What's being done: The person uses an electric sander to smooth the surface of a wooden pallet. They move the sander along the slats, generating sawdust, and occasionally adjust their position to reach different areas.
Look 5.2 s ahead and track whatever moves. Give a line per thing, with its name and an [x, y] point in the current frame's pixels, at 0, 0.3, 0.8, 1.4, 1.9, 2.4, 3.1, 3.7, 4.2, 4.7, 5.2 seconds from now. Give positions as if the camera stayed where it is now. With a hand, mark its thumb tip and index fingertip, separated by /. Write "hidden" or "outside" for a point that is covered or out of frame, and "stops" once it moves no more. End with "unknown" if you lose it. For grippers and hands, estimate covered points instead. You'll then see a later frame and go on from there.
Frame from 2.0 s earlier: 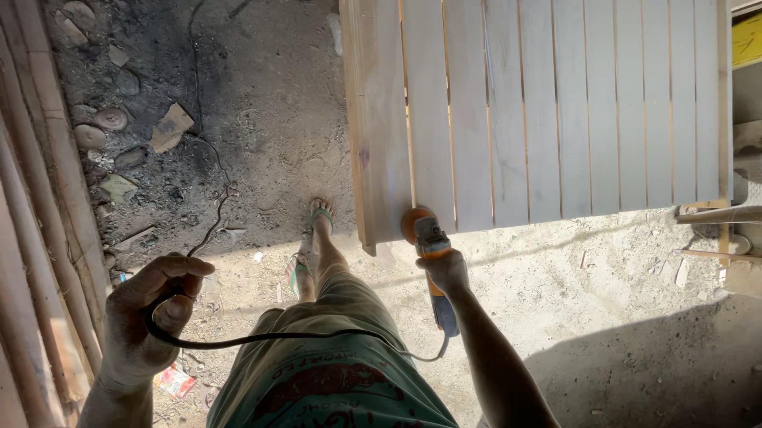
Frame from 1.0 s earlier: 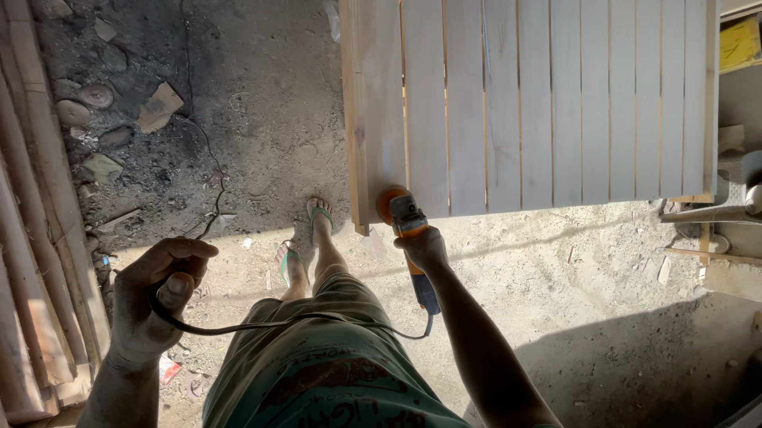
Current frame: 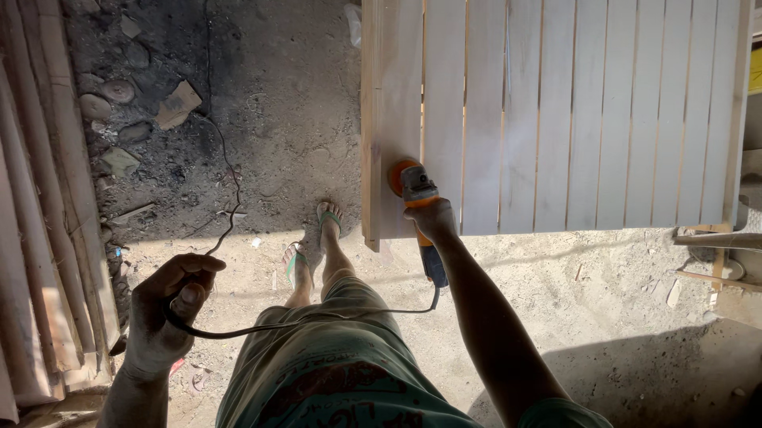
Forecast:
orange electric sander: [421, 212] [426, 159] [430, 200] [435, 268] [446, 245] [434, 254] [435, 263] [428, 243] [430, 174] [423, 193] [475, 298]
black power cord: [174, 316] [180, 309] [165, 308] [177, 323] [177, 315] [171, 313] [207, 306] [203, 339] [196, 319] [204, 326] [259, 200]
left hand: [198, 286]/[218, 268] [206, 265]/[223, 253] [191, 264]/[210, 248] [205, 290]/[228, 272] [199, 299]/[218, 286] [192, 306]/[214, 291] [225, 302]/[220, 299] [214, 333]/[208, 346] [211, 307]/[204, 311] [222, 313]/[212, 330] [283, 208]/[270, 191]
right hand: [408, 217]/[418, 212] [410, 163]/[420, 162] [415, 206]/[425, 203] [426, 258]/[440, 248] [425, 249]/[434, 248] [419, 253]/[431, 253] [416, 261]/[423, 261] [414, 244]/[424, 243] [415, 175]/[425, 173] [409, 196]/[420, 193] [458, 294]/[462, 293]

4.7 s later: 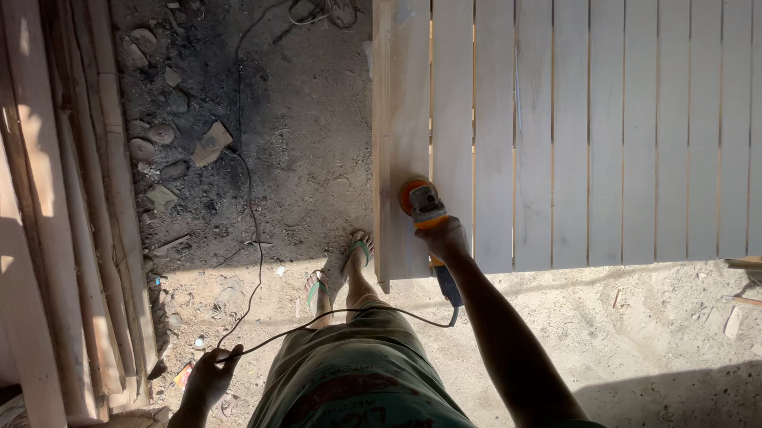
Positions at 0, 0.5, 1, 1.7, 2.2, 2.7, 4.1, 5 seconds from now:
orange electric sander: [432, 231] [487, 338] [445, 266] [395, 208] [397, 270] [397, 235] [408, 229] [403, 268]
black power cord: [226, 358] [286, 235] [264, 179] stops
left hand: [241, 348]/[233, 363] [298, 247]/[286, 230] [367, 311]/[401, 251] [345, 236]/[376, 191] [341, 288]/[384, 246] [337, 245]/[382, 211] [346, 243]/[390, 207] [350, 278]/[394, 242]
right hand: [418, 234]/[430, 230] [469, 335]/[473, 331] [434, 259]/[439, 256] [386, 194]/[377, 201] [391, 252]/[383, 255] [390, 216]/[380, 225] [400, 212]/[389, 218] [403, 249]/[390, 258]

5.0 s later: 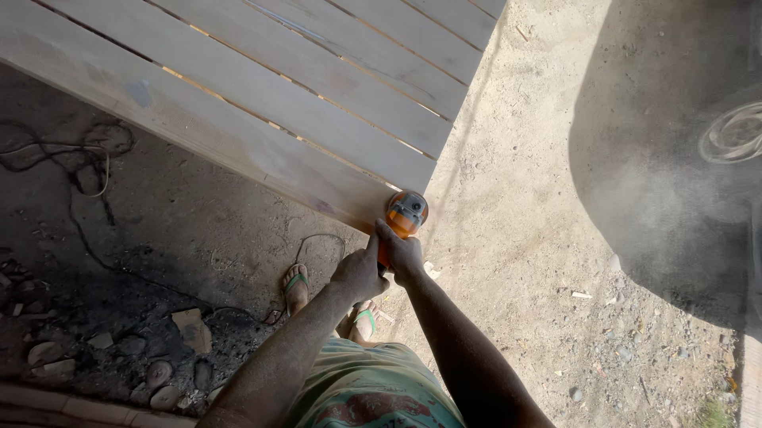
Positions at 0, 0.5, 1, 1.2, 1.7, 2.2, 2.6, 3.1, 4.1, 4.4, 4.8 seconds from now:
orange electric sander: [399, 228] [365, 200] [405, 242] [369, 226] [317, 204] [443, 264] [370, 227] [219, 151] [419, 249] [364, 210] [157, 111]
left hand: [383, 281]/[372, 224] [356, 265]/[338, 209] [385, 298]/[377, 246] [350, 286]/[339, 233] [312, 267]/[290, 214] [416, 319]/[415, 268] [353, 286]/[344, 236] [225, 219]/[188, 165] [392, 298]/[392, 243] [349, 267]/[337, 211] [175, 177]/[126, 124]
right hand: [382, 220]/[384, 233] [346, 202]/[352, 217] [388, 236]/[387, 251] [348, 223]/[352, 235] [291, 204]/[305, 220] [427, 259]/[425, 266] [350, 226]/[353, 237] [177, 154]/[208, 169] [400, 243]/[400, 253] [347, 205]/[349, 218] [121, 114]/[155, 130]

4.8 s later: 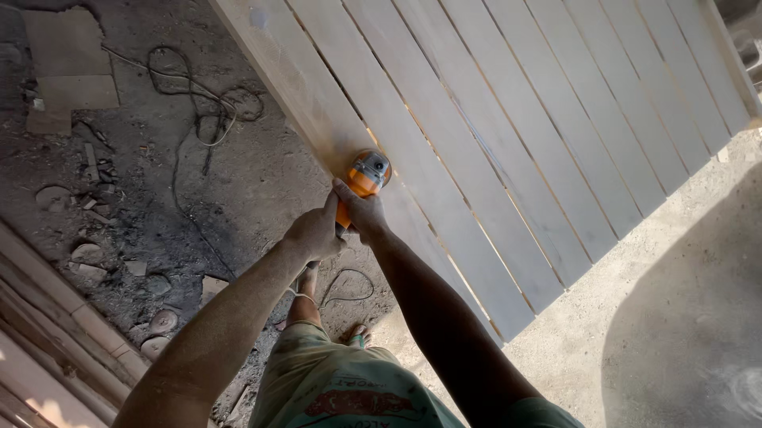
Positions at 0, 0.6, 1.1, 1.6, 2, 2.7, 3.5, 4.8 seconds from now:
orange electric sander: [360, 187] [375, 213] [494, 384] [602, 408] [522, 384] [473, 337] [391, 202] [341, 122]
black power cord: [292, 291] [292, 291] [292, 291] [425, 405] [362, 409] [307, 427] [196, 328] [108, 298]
left hand: [341, 246]/[330, 184] [353, 272]/[345, 209] [448, 408]/[482, 367] [429, 412]/[427, 406] [366, 420]/[361, 415] [319, 427]/[315, 419] [207, 328]/[207, 330] [123, 289]/[117, 294]
right hand: [337, 182]/[344, 193] [355, 209]/[356, 222] [495, 369]/[479, 364] [598, 399]/[596, 382] [510, 399]/[515, 389] [460, 347]/[472, 339] [374, 211]/[387, 206] [324, 128]/[338, 122]

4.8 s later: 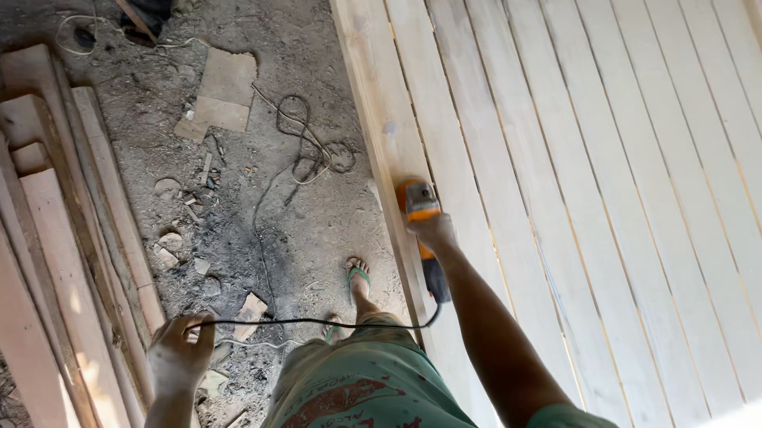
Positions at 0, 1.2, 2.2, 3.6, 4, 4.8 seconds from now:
orange electric sander: [426, 228] [449, 253] [465, 387] [428, 219] [470, 373] [437, 197]
black power cord: [196, 326] [283, 343] [300, 379] [271, 355] [307, 375] [279, 307]
left hand: [210, 322]/[203, 323] [293, 346]/[288, 344] [310, 386]/[305, 377] [286, 354]/[282, 349] [319, 378]/[317, 364] [289, 314]/[292, 313]
right hand: [410, 230]/[423, 226] [435, 257]/[447, 252] [446, 385]/[456, 383] [415, 219]/[423, 215] [447, 367]/[456, 362] [422, 205]/[432, 203]

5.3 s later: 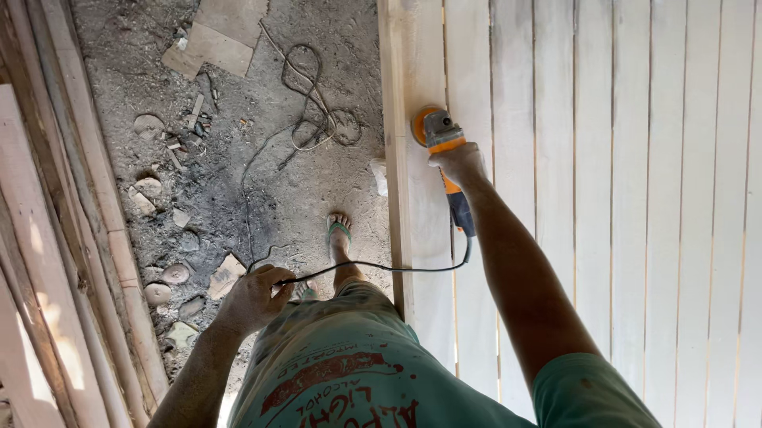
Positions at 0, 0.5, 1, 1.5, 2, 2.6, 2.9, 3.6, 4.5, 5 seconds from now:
orange electric sander: [449, 159] [439, 304] [434, 357] [460, 226] [462, 329] [463, 300] [455, 275] [437, 371] [441, 84] [442, 16]
black power cord: [283, 282] [275, 314] [284, 348] [263, 314] [282, 321] [283, 331] [268, 337] [290, 349] [257, 175] [254, 163]
left hand: [289, 287]/[290, 281] [281, 324]/[284, 314] [290, 356]/[295, 343] [267, 319]/[271, 312] [288, 325]/[291, 317] [286, 341]/[288, 333] [273, 342]/[274, 336] [301, 356]/[310, 339] [268, 177]/[274, 173] [264, 163]/[270, 160]
right hand: [434, 168]/[447, 165] [423, 301]/[432, 297] [418, 353]/[432, 351] [442, 224]/[452, 226] [445, 324]/[454, 321] [446, 303]/[457, 302] [439, 276]/[450, 273] [420, 359]/[429, 355] [423, 84]/[437, 85] [422, 18]/[427, 20]

